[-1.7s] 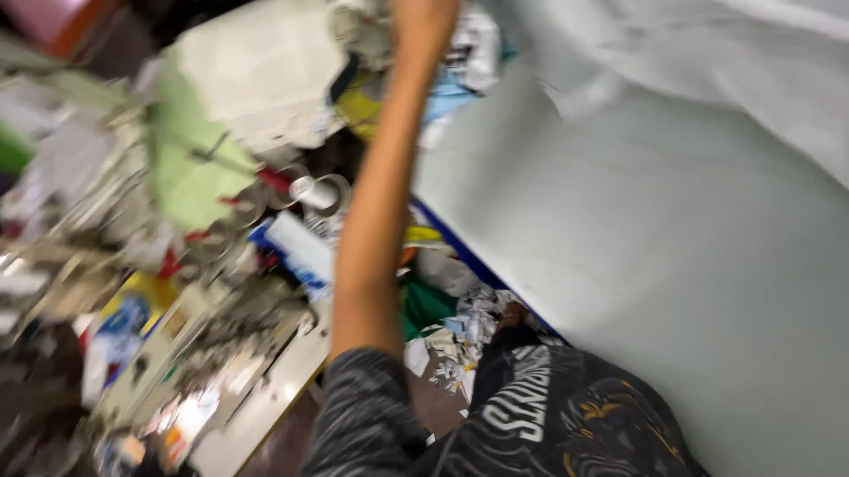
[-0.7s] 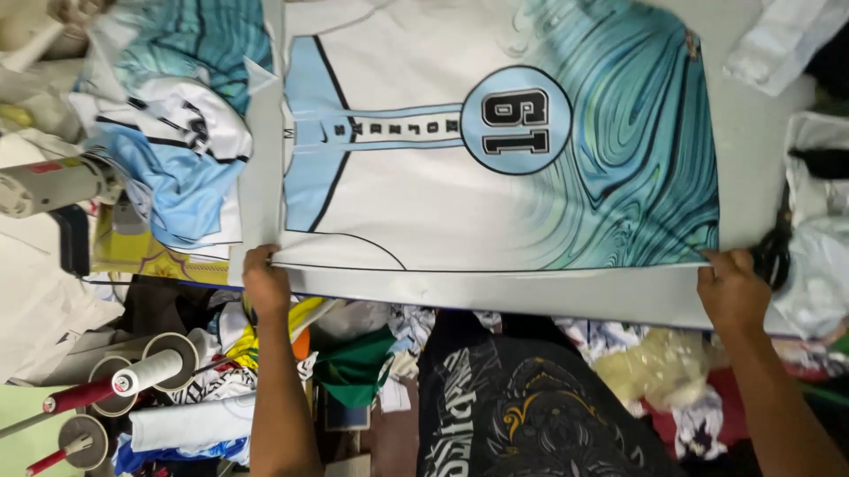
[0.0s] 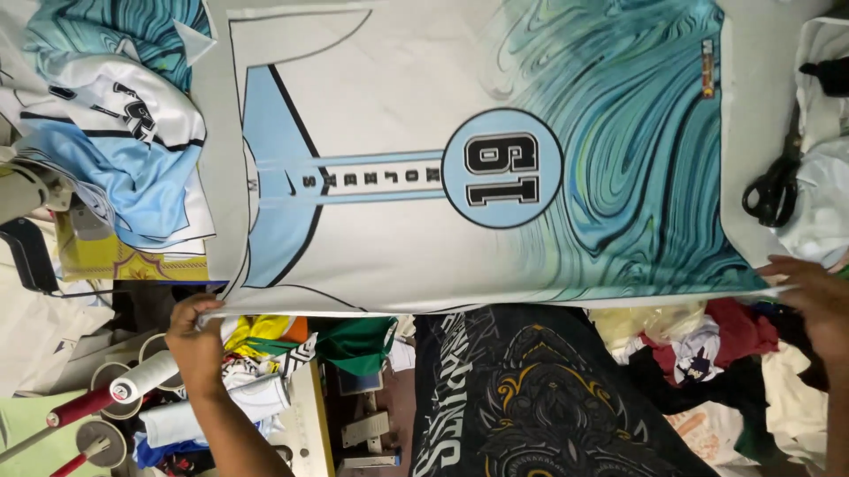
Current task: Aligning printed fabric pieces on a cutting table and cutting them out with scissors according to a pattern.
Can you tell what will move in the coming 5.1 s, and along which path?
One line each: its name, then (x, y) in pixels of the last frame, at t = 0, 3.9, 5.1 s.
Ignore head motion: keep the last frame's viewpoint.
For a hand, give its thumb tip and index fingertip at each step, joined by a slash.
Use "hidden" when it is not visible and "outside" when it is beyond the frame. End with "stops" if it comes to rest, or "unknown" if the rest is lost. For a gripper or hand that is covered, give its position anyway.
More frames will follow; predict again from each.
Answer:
teal and white jersey panel with circled number 19: (484, 166) (466, 79) (476, 103)
left hand: (216, 321)/(220, 302) (271, 194)/(275, 204) (268, 206)/(280, 213)
right hand: (778, 286)/(769, 288) (614, 63)/(657, 24) (607, 78)/(628, 45)

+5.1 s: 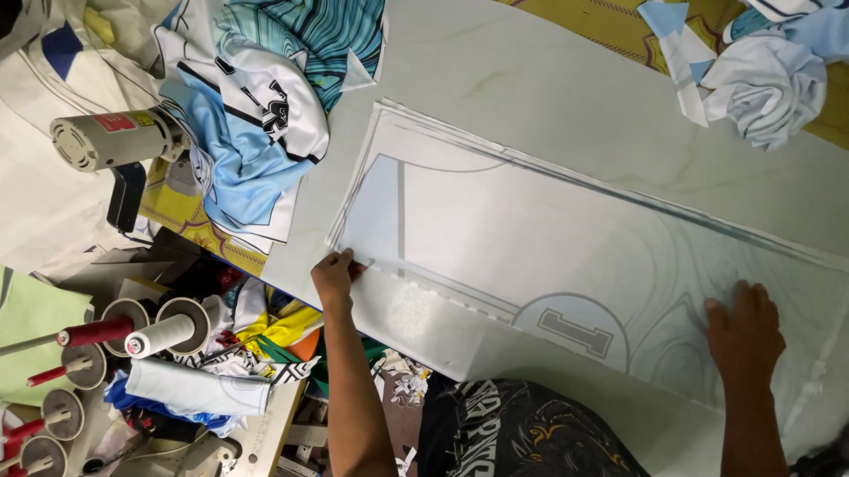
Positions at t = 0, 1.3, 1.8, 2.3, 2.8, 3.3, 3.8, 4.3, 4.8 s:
teal and white jersey panel with circled number 19: (584, 265) (580, 264) (586, 262) (582, 260) (577, 252) (561, 253) (574, 252) stops
left hand: (349, 250)/(357, 262) (420, 154)/(413, 130) (420, 154)/(412, 132) (418, 155)/(412, 131) (399, 213)/(369, 197) (403, 211)/(369, 194) (407, 211)/(378, 195) stops
right hand: (713, 304)/(745, 284) (814, 269)/(812, 271) unknown

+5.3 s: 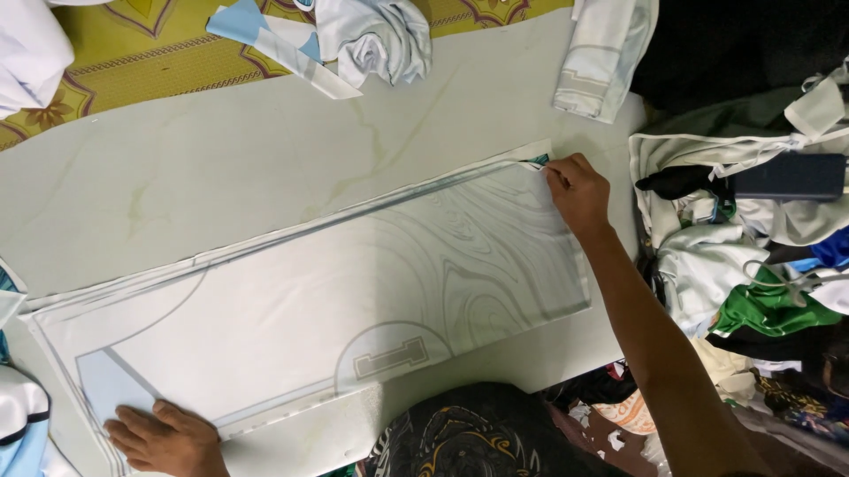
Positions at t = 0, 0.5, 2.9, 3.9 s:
teal and white jersey panel with circled number 19: (338, 305) (332, 304) (400, 277) (390, 272)
left hand: (157, 404)/(119, 411) (154, 404)/(116, 411) (191, 476)/(152, 473) (204, 469)/outside

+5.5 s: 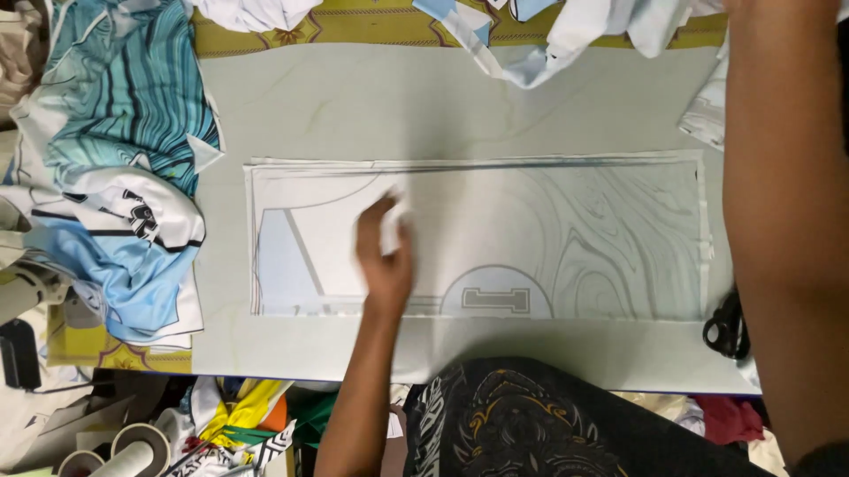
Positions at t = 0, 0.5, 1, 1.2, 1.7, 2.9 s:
white and blue jersey panel with lettering: hidden (581, 160) (635, 257) (566, 244) (522, 254) (482, 238)
left hand: (400, 221)/(388, 197) (515, 145)/(534, 126) (506, 314)/(534, 276) (464, 249)/(463, 214) (406, 280)/(400, 268) (196, 262)/(206, 248)

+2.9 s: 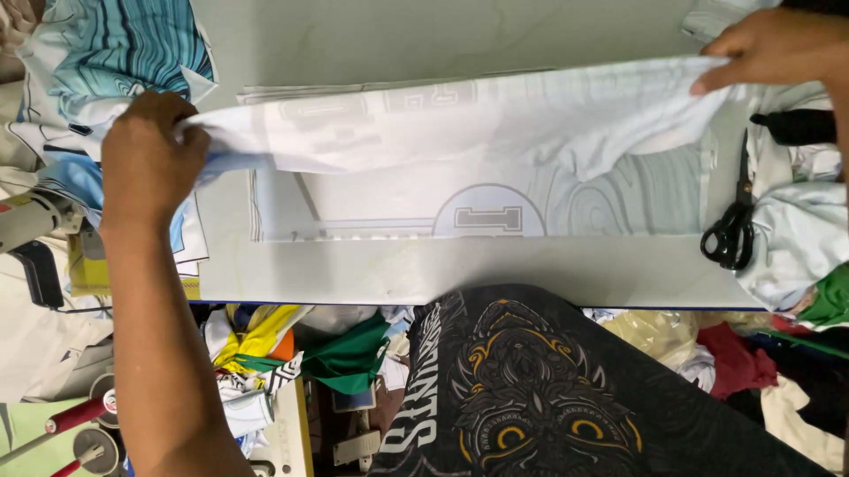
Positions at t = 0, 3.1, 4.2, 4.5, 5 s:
white and blue jersey panel with lettering: (464, 119) (507, 112) (560, 110) (547, 138) (520, 39)
left hand: (184, 135)/(192, 123) (302, 190)/(307, 179) (491, 157)/(506, 141) (542, 224)/(557, 204) (385, 235)/(367, 219)
right hand: (693, 91)/(707, 84) (775, 160)/(764, 149) (596, 133)/(587, 144) (556, 144)/(558, 137) unknown

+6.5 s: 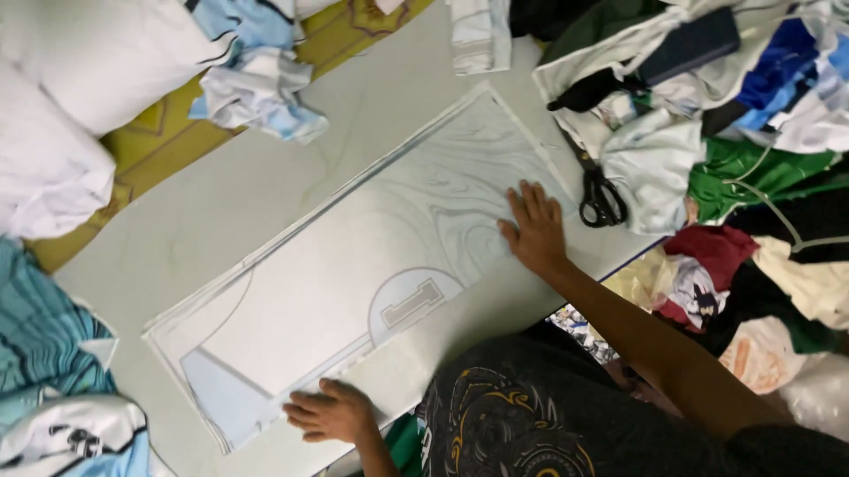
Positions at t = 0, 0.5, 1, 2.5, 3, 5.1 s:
pale jersey panel with circle print: (653, 166) (653, 166) (653, 166) (393, 272) (418, 264) (374, 211)
left hand: (318, 382)/(289, 396) (322, 377)/(290, 394) (319, 378)/(287, 394) (299, 297)/(313, 295) (377, 344)/(390, 318) (225, 431)/(210, 421)
right hand: (500, 222)/(510, 191) (500, 220)/(509, 189) (620, 212)/(632, 192) (362, 237)/(363, 231) (375, 284)/(377, 290) (555, 173)/(536, 169)

